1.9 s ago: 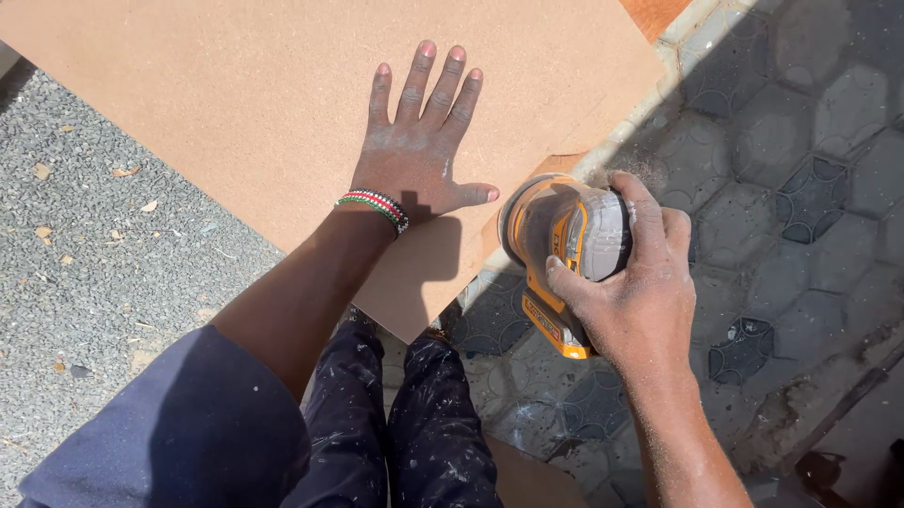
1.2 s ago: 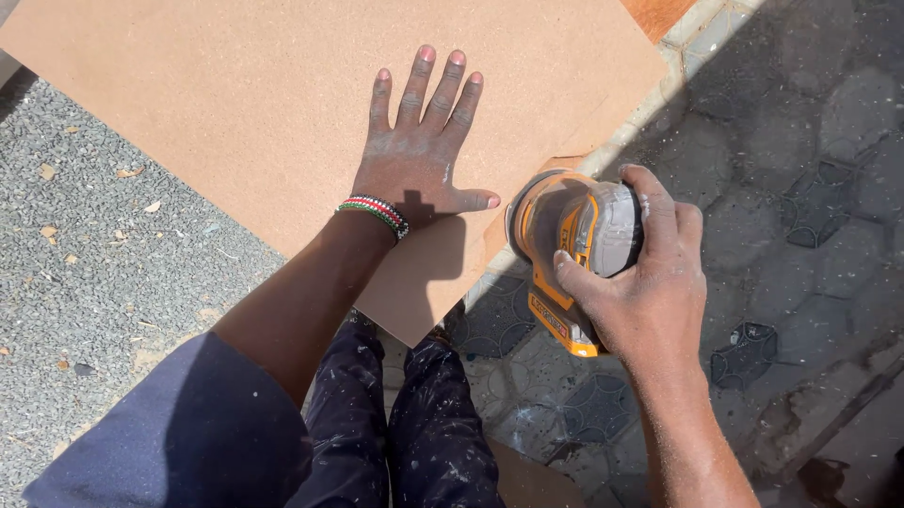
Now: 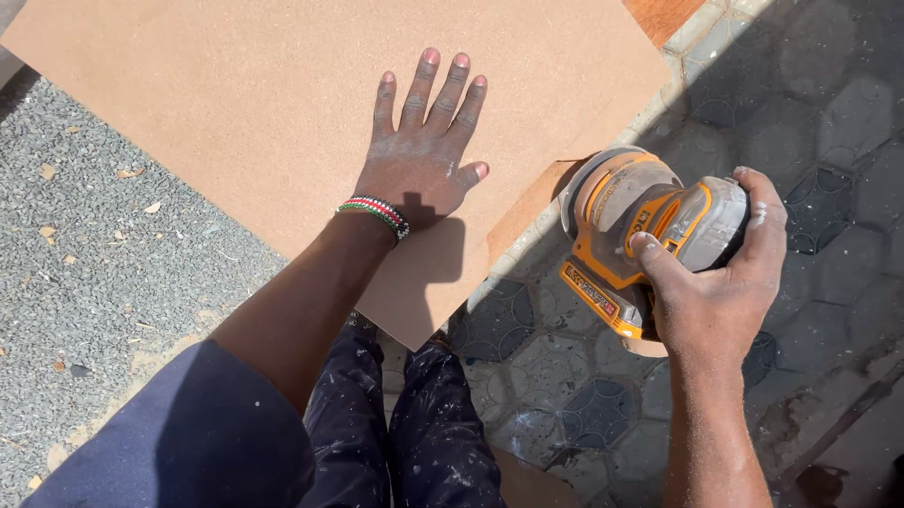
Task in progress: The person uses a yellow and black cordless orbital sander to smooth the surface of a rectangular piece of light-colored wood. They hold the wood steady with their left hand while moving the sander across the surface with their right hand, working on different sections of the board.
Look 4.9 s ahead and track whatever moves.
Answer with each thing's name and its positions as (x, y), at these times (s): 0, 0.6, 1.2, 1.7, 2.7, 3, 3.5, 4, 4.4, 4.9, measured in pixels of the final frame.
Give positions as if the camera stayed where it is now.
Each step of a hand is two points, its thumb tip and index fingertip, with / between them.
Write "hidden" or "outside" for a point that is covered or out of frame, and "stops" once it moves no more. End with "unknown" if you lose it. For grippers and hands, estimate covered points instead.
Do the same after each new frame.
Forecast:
yellow and black cordless orbital sander: (647, 233) (498, 283) (474, 190) (349, 247) (512, 333) (579, 365) (641, 500) outside outside outside
wide light-brown MDF board: (346, 102) (360, 76) (366, 58) (390, 46) (361, 61) (372, 72) (489, 196) (654, 368) (663, 483) (595, 493)
left hand: (486, 169)/(482, 81) (461, 101)/(484, 75) (231, 198)/(270, 200) (236, 249)/(305, 211) (407, 298)/(419, 283) (416, 301)/(397, 273) (477, 459)/(472, 397) outside outside/(585, 502) outside
right hand: (646, 244)/(733, 176) (492, 329)/(517, 225) (462, 227)/(518, 79) (344, 292)/(368, 177) (502, 379)/(579, 290) (565, 405)/(661, 340) outside outside outside outside

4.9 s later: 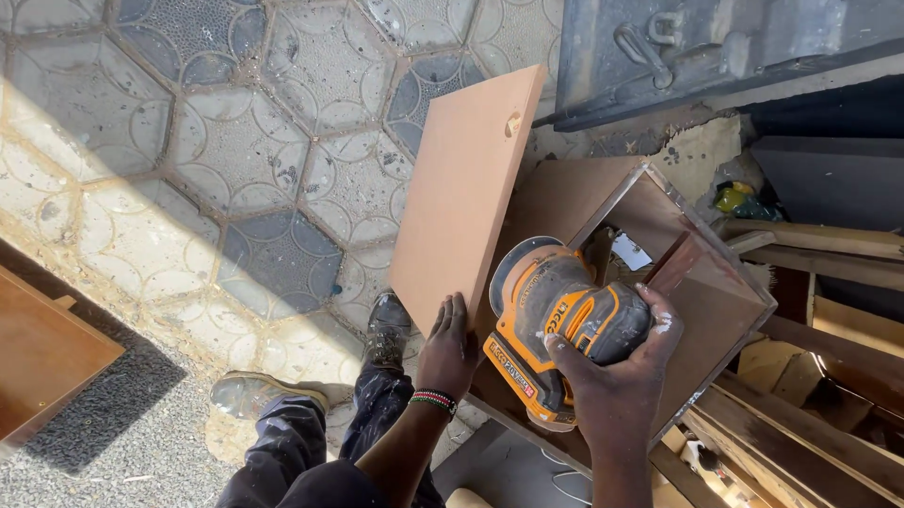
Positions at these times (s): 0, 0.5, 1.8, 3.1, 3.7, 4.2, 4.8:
yellow and black cordless orbital sander: (562, 322) (505, 322) outside outside outside outside outside
wide light-brown MDF board: (463, 198) (454, 222) hidden hidden hidden hidden hidden
left hand: (473, 333)/(458, 294) (446, 322)/(452, 315) outside outside outside outside outside
right hand: (555, 336)/(633, 294) (496, 344)/(566, 285) outside outside outside outside unknown

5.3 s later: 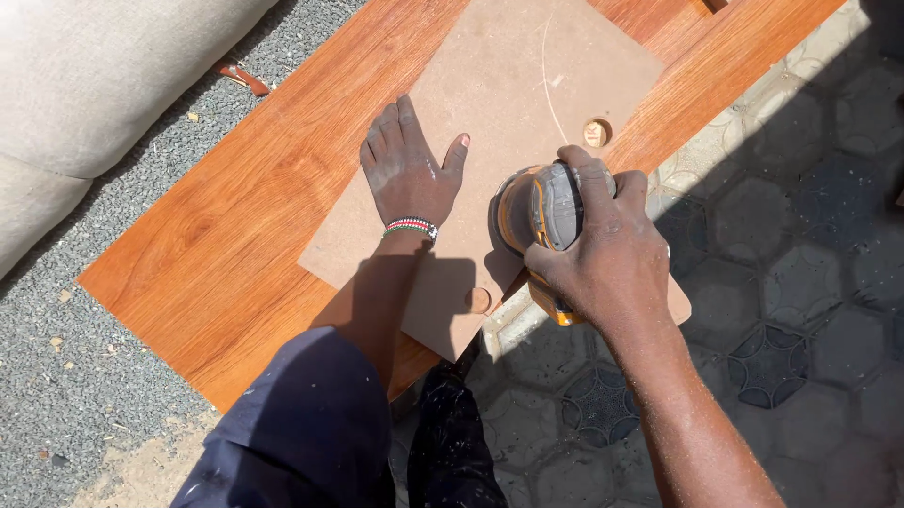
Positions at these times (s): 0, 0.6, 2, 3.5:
yellow and black cordless orbital sander: (544, 223) (490, 368) (503, 497) outside
narrow light-brown MDF board: (483, 162) (422, 213) (488, 297) (349, 262)
left hand: (464, 134)/(402, 97) (390, 213)/(329, 212) (503, 378)/(522, 322) (467, 391)/(448, 368)
right hand: (538, 251)/(564, 156) (470, 391)/(556, 311) outside/(569, 464) outside

